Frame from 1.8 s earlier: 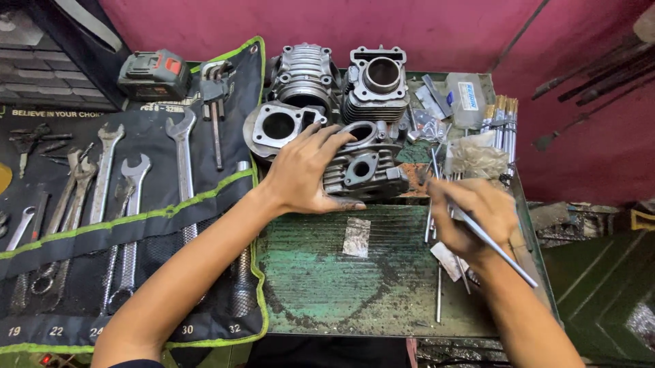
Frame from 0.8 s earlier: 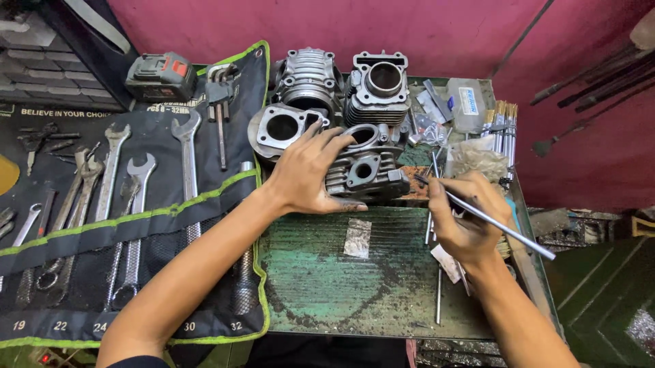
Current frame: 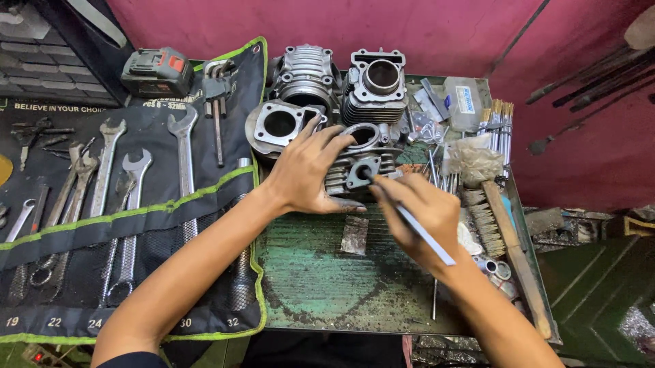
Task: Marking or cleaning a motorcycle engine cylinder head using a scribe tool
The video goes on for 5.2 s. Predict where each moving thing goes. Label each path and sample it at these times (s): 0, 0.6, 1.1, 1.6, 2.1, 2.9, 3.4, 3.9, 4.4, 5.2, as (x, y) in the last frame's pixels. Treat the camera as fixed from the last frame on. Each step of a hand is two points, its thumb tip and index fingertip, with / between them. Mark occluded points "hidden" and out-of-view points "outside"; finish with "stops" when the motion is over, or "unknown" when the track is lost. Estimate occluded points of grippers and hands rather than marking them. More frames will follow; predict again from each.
thin silver-handled brush: (409, 218) (407, 225) (385, 253) (377, 242) (372, 241) (388, 247) (389, 241) (413, 236) (426, 238) (408, 241)
left hand: (362, 212)/(355, 139) (362, 220)/(355, 140) (359, 222)/(352, 139) (346, 217)/(349, 133) (337, 215)/(347, 132) stops
right hand: (380, 188)/(373, 185) (377, 192)/(372, 185) (353, 223)/(349, 220) (355, 210)/(350, 206) (348, 211)/(345, 205) (365, 212)/(365, 209) (366, 209)/(361, 202) (386, 197)/(387, 192) (397, 194)/(399, 188) (390, 198)/(389, 197)

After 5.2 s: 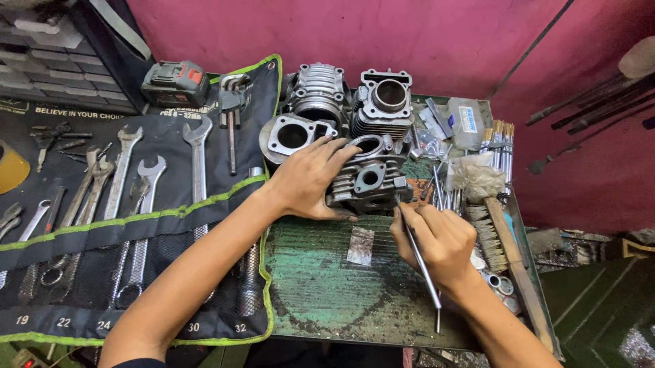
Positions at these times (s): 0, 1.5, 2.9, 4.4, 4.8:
thin silver-handled brush: (417, 251) (461, 234) (468, 190) (461, 207) (464, 215)
left hand: (351, 224)/(360, 146) (354, 219)/(358, 147) (354, 226)/(365, 150) (379, 223)/(380, 164) (379, 222)/(380, 161)
right hand: (399, 210)/(399, 209) (424, 199)/(424, 187) (428, 185)/(426, 180) (415, 198)/(411, 191) (420, 202)/(415, 195)

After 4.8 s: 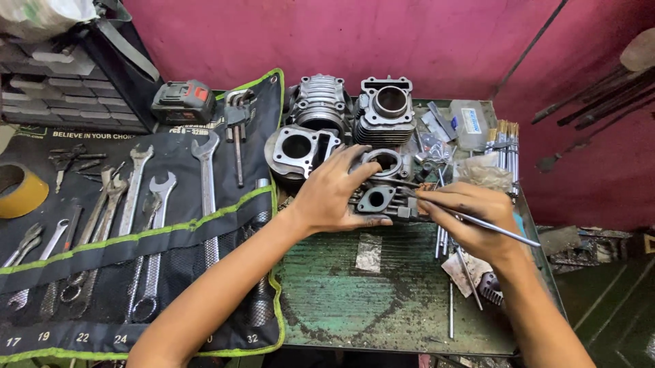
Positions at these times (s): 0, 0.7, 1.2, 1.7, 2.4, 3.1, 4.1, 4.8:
right hand: (424, 206)/(418, 200) (437, 196)/(435, 192) (435, 198)/(431, 196) (432, 204)/(429, 198) (417, 197)/(413, 191) (430, 193)/(423, 188) (423, 202)/(420, 195) (430, 199)/(433, 197)

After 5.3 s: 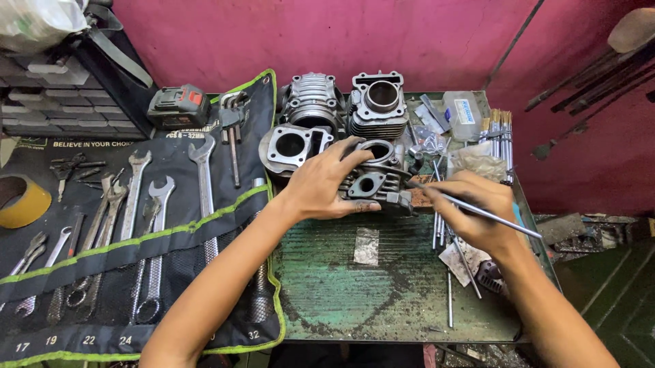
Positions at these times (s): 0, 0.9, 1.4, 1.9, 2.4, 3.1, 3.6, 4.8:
thin silver-handled brush: (474, 209) (446, 211) (454, 200) (471, 223) (480, 234) (459, 241) (465, 241) (414, 244)
finned cylinder head with oval port flange: (372, 178) (372, 176) (371, 176) (376, 181) (387, 187) (388, 187) (387, 186) (373, 182)
left hand: (374, 212)/(371, 157) (377, 208)/(371, 156) (377, 206)/(373, 155) (412, 222)/(407, 141) (396, 229)/(405, 158) (406, 221)/(402, 148) (387, 228)/(396, 147) (363, 242)/(372, 144)
right hand: (429, 193)/(426, 190) (409, 194)/(405, 191) (415, 185)/(411, 183) (435, 189)/(439, 185) (446, 195)/(449, 193) (424, 203)/(428, 201) (431, 208)/(437, 201) (390, 228)/(385, 217)

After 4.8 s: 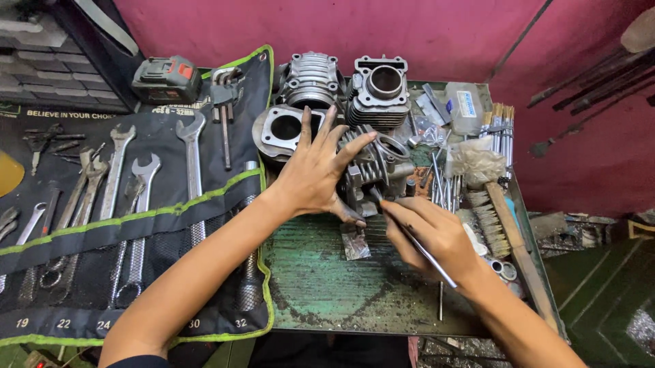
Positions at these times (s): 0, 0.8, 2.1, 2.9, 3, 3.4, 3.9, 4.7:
thin silver-handled brush: (413, 238) (412, 226) (407, 236) (408, 233) (420, 246) (432, 245) (422, 252) (400, 235)
left hand: (359, 233)/(375, 131) (358, 231)/(367, 139) (357, 229)/(365, 139) (365, 213)/(361, 140) stops
right hand: (390, 221)/(384, 208) (382, 213)/(373, 203) (379, 223)/(364, 212) (386, 226)/(380, 223) (389, 237)/(386, 240) (397, 233)/(397, 243) (389, 238)/(397, 241) (374, 228)/(376, 225)

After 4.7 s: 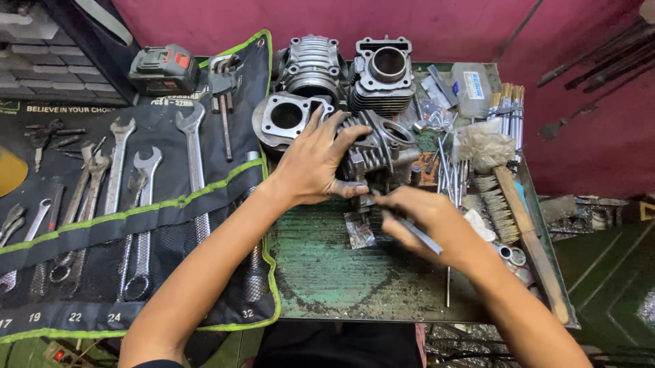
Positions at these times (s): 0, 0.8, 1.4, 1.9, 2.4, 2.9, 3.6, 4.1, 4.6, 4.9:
thin silver-handled brush: (406, 223) (431, 224) (416, 223) (410, 220) (409, 217) (405, 222) (407, 221) (404, 223) (410, 207) (404, 210)
left hand: (370, 198)/(365, 127) (370, 182)/(365, 132) stops
right hand: (379, 217)/(381, 213) (400, 214)/(394, 211) (390, 214)/(381, 209) (386, 209)/(374, 202) (388, 206)/(376, 200) (383, 212)/(378, 199) (386, 211)/(376, 201) (387, 216)/(374, 204) (384, 199)/(375, 187) (384, 200)/(377, 190)

